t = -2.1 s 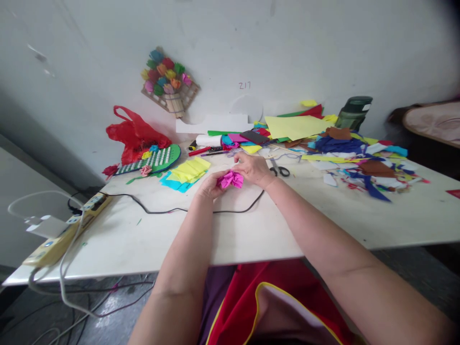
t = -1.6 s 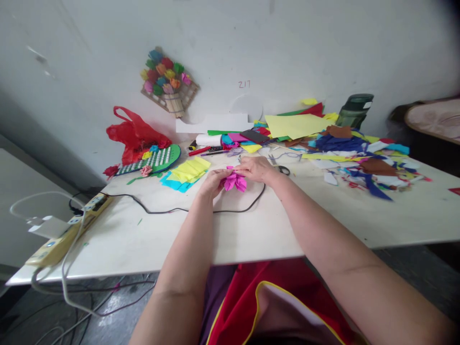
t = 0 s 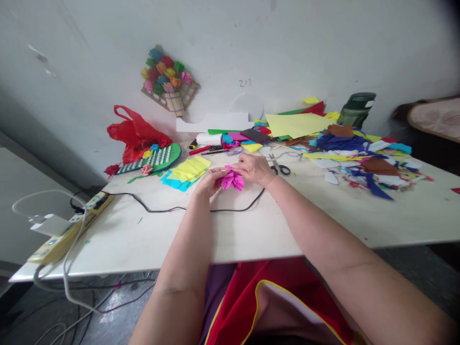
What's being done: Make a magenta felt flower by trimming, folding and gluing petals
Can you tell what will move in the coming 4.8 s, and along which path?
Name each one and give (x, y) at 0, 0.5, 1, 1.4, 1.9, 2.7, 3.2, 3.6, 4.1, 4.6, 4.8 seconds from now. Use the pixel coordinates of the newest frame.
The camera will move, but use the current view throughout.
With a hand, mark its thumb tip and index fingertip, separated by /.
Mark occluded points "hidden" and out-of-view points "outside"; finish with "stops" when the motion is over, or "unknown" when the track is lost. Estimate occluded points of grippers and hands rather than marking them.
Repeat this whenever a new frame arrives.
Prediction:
magenta felt flower: (232, 179) (230, 177) (225, 173) (223, 171) (223, 170) (219, 169) (220, 170) stops
white hot glue gun: hidden hidden (243, 168) (243, 168) (243, 168) (249, 161) (244, 154) (242, 158) stops
left hand: (230, 171)/(228, 173) (227, 168)/(227, 171) (222, 165)/(221, 168) (220, 163)/(219, 167) (218, 162)/(218, 166) (214, 161)/(215, 165) (217, 161)/(216, 168) (218, 161)/(218, 167) stops
right hand: (233, 169)/(232, 167) (238, 167)/(233, 164) (243, 166)/(243, 165) (263, 159)/(264, 160) (258, 162)/(260, 160) (254, 167)/(256, 163) (243, 168)/(245, 166) (240, 172)/(247, 172) (239, 173)/(246, 173) (240, 172)/(245, 171) (241, 171)/(242, 168)

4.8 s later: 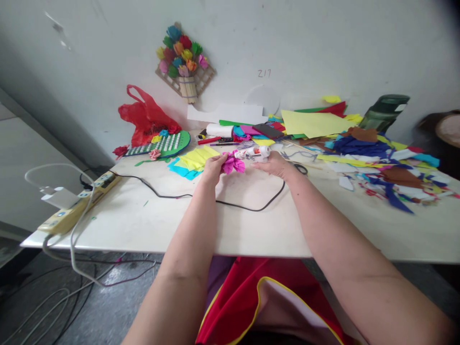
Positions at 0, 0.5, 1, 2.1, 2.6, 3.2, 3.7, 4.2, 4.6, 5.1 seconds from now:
magenta felt flower: (234, 164) (233, 163) (233, 163) (232, 161) (234, 161) (240, 164) (243, 169) stops
white hot glue gun: (254, 152) (255, 152) (256, 151) (268, 148) (258, 159) (253, 155) hidden hidden hidden hidden
left hand: (231, 152)/(229, 159) (230, 153)/(229, 158) (229, 153)/(229, 157) (229, 155)/(227, 154) (232, 155)/(230, 154) (240, 158)/(237, 158) (244, 161)/(242, 161) (244, 159)/(243, 164) (245, 165)/(244, 162) (243, 165)/(241, 160)
right hand: (251, 165)/(253, 163) (252, 165)/(253, 162) (251, 165)/(259, 165) (267, 157)/(269, 151) (264, 166)/(265, 163) (257, 156)/(256, 150) (246, 162)/(243, 161) stops

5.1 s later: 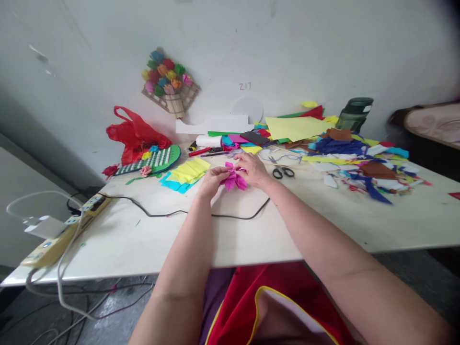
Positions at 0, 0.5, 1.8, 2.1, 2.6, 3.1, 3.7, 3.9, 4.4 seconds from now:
left hand: (232, 174)/(231, 170) (229, 171)/(227, 167) (227, 168)/(225, 164) (230, 168)/(228, 164) (232, 168)/(230, 164) (232, 167)/(229, 165) (231, 168)/(228, 161) (231, 170)/(230, 160) (232, 168)/(233, 164)

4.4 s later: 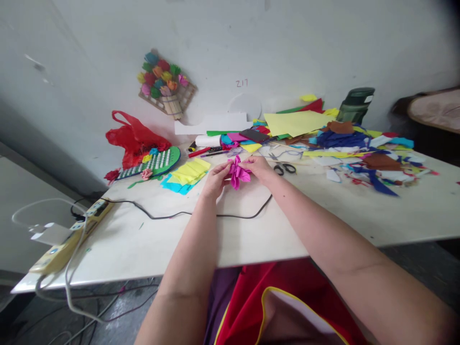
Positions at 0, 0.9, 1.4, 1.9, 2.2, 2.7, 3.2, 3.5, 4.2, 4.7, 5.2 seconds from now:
magenta felt flower: (238, 172) (239, 173) (236, 174) (236, 174) (237, 172) (233, 168) (231, 166) (231, 166) (233, 167) (237, 168) (235, 171)
left hand: (232, 167)/(233, 163) (231, 164)/(233, 169) (232, 164)/(233, 167) (235, 165)/(234, 167) (233, 163)/(232, 167) (222, 160)/(224, 164) (219, 160)/(222, 162) (218, 161)/(222, 162) (224, 164)/(224, 162) stops
right hand: (237, 165)/(243, 166) (242, 160)/(240, 160) (235, 163)/(232, 165) (237, 163)/(233, 166) (245, 158)/(240, 160) (254, 149)/(252, 156) (258, 150)/(258, 161) (249, 154)/(250, 150) (241, 157)/(242, 160) (240, 160)/(248, 166) (239, 162)/(249, 166)

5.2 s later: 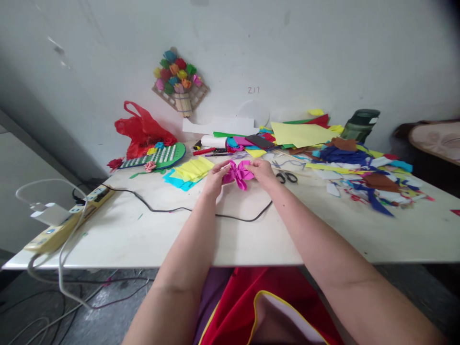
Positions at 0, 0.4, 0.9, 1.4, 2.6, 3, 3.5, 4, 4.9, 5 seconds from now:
magenta felt flower: (239, 173) (239, 174) (239, 174) (241, 175) (242, 180) (244, 182) (244, 182) (240, 182) stops
left hand: (232, 166)/(231, 162) (231, 166)/(231, 163) (235, 165)/(234, 164) (237, 167)/(231, 171) (238, 171)/(235, 170) (239, 173)/(237, 172) (240, 175)/(240, 171) (234, 173)/(235, 176) stops
right hand: (244, 165)/(253, 170) (244, 165)/(251, 171) (245, 166)/(250, 172) (244, 166)/(249, 172) (242, 167)/(240, 163) (242, 171)/(239, 168) stops

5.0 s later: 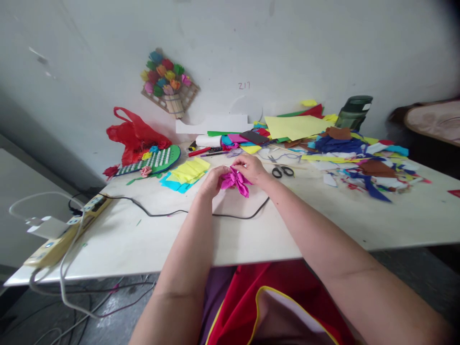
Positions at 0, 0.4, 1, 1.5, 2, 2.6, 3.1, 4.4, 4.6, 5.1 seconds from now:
left hand: (230, 171)/(229, 173) (232, 175)/(231, 172) (230, 174)/(229, 172) (236, 172)/(230, 174) (231, 172)/(228, 175) (230, 171)/(227, 178) (231, 173)/(228, 179) (233, 175)/(225, 182) (233, 175)/(230, 181) (233, 177)/(233, 178)
right hand: (234, 166)/(233, 168) (234, 166)/(233, 168) (234, 165)/(233, 168) (234, 166)/(233, 168) (255, 157)/(252, 156) (268, 164)/(266, 165) (254, 158)/(254, 159) (238, 169)/(233, 169) (238, 172)/(231, 172) (238, 173)/(229, 173)

